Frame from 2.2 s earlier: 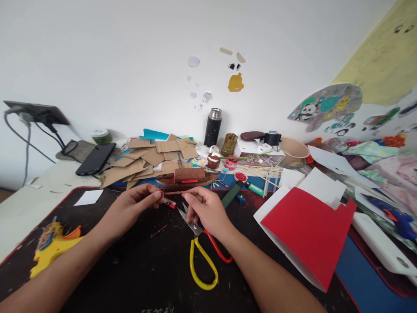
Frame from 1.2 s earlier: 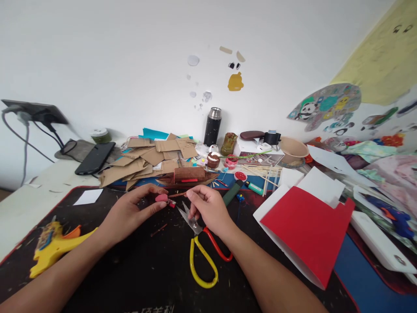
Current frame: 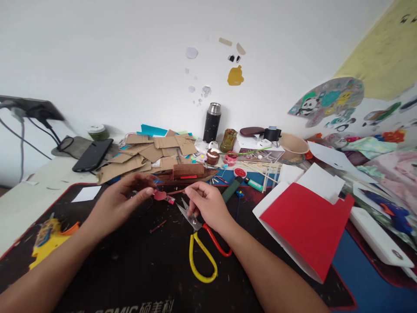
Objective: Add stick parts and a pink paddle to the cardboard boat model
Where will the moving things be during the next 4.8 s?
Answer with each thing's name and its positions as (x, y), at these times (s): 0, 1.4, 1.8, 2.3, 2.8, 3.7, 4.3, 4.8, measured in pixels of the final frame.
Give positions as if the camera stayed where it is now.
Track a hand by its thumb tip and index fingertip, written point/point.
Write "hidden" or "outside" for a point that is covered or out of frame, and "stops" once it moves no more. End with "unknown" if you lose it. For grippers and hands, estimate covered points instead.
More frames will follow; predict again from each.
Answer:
pink paddle with brown stick handle: (169, 194) (166, 201) (164, 214) (166, 215) (173, 208) stops
short brown stick: (158, 227) (145, 204) (147, 189) (147, 186) (141, 177) (209, 176) hidden hidden
left hand: (157, 188)/(153, 185) (145, 207)/(137, 210) (150, 194)/(146, 189) (153, 190)/(149, 189) (147, 181)/(140, 184) (155, 187)/(158, 186) (154, 188)/(159, 187) (152, 201)/(168, 199)
right hand: (182, 188)/(184, 195) (180, 195)/(181, 201) (176, 206)/(176, 211) (178, 205)/(177, 207) (181, 198)/(178, 202) (213, 172)/(212, 179) (209, 175)/(207, 175) (200, 174)/(198, 168)

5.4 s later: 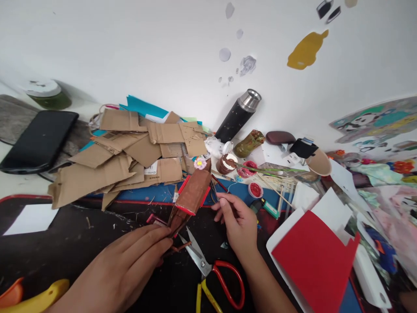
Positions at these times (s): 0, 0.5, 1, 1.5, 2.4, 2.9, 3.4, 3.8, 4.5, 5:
short brown stick: (210, 207) (205, 207) (201, 215) (193, 225) (194, 221) stops
left hand: (150, 252)/(172, 245) (147, 254)/(176, 245) (147, 258)/(178, 249) (161, 258)/(188, 248) (163, 257)/(191, 249) (164, 259)/(189, 251) (165, 259)/(186, 253) (164, 260)/(184, 254) (166, 258)/(185, 252) (165, 257)/(182, 254)
right hand: (221, 198)/(214, 195) (212, 209)/(205, 212) (207, 213)/(201, 219) (195, 224)/(191, 230) (199, 220)/(194, 228) stops

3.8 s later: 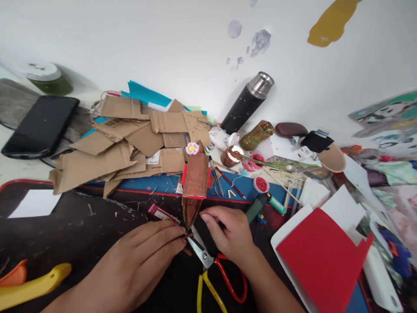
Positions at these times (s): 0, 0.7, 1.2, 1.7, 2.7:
short brown stick: (197, 213) (198, 214) (199, 213) (186, 233) (183, 240)
left hand: (165, 250)/(186, 245) (167, 248)/(187, 244) (166, 247)/(184, 246) (167, 244)/(181, 241) (171, 243)/(177, 242)
right hand: (202, 214)/(197, 220) (203, 214)/(197, 220) (204, 213)/(198, 219) (188, 244)/(184, 236) (192, 238)/(185, 238)

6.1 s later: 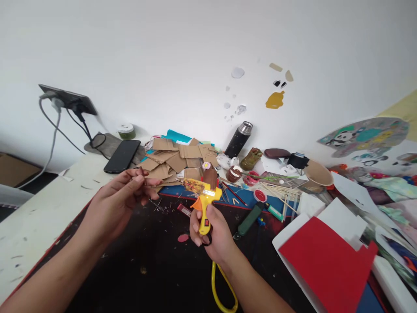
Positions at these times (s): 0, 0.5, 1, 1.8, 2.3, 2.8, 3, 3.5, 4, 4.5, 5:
short brown stick: (143, 176) (153, 183) (160, 189) (168, 195) stops
yellow hot glue gun: (206, 197) (204, 203) (200, 213) (204, 212) stops
left hand: (147, 174)/(144, 177) (154, 180)/(149, 183) (163, 189)/(156, 187) (162, 197)/(164, 196) (163, 199)/(165, 197) (163, 198)/(162, 196) stops
right hand: (207, 201)/(197, 218) (193, 209)/(181, 209) (190, 218)/(177, 228) (195, 215)/(186, 237) (196, 214)/(188, 237) (197, 213)/(190, 238) (197, 213)/(189, 238) (197, 215)/(189, 240) (194, 216)/(188, 242) (196, 216)/(189, 241) (197, 215)/(190, 241)

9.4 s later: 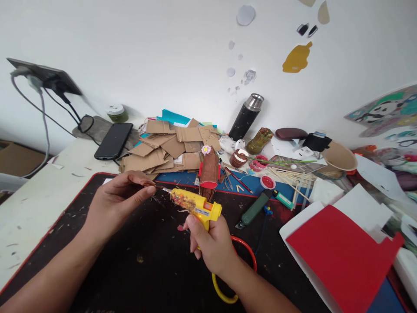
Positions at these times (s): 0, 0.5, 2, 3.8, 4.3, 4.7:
short brown stick: (156, 184) (158, 184) (157, 185) (99, 167) hidden hidden
yellow hot glue gun: (200, 209) (199, 210) (201, 209) (179, 221) (107, 259) hidden
left hand: (154, 189)/(149, 187) (155, 189)/(150, 189) (156, 190)/(149, 189) (106, 169)/(84, 171) unknown
right hand: (188, 213)/(185, 233) (187, 214)/(188, 237) (189, 213)/(189, 237) (164, 233)/(169, 239) (112, 270)/(125, 245) unknown

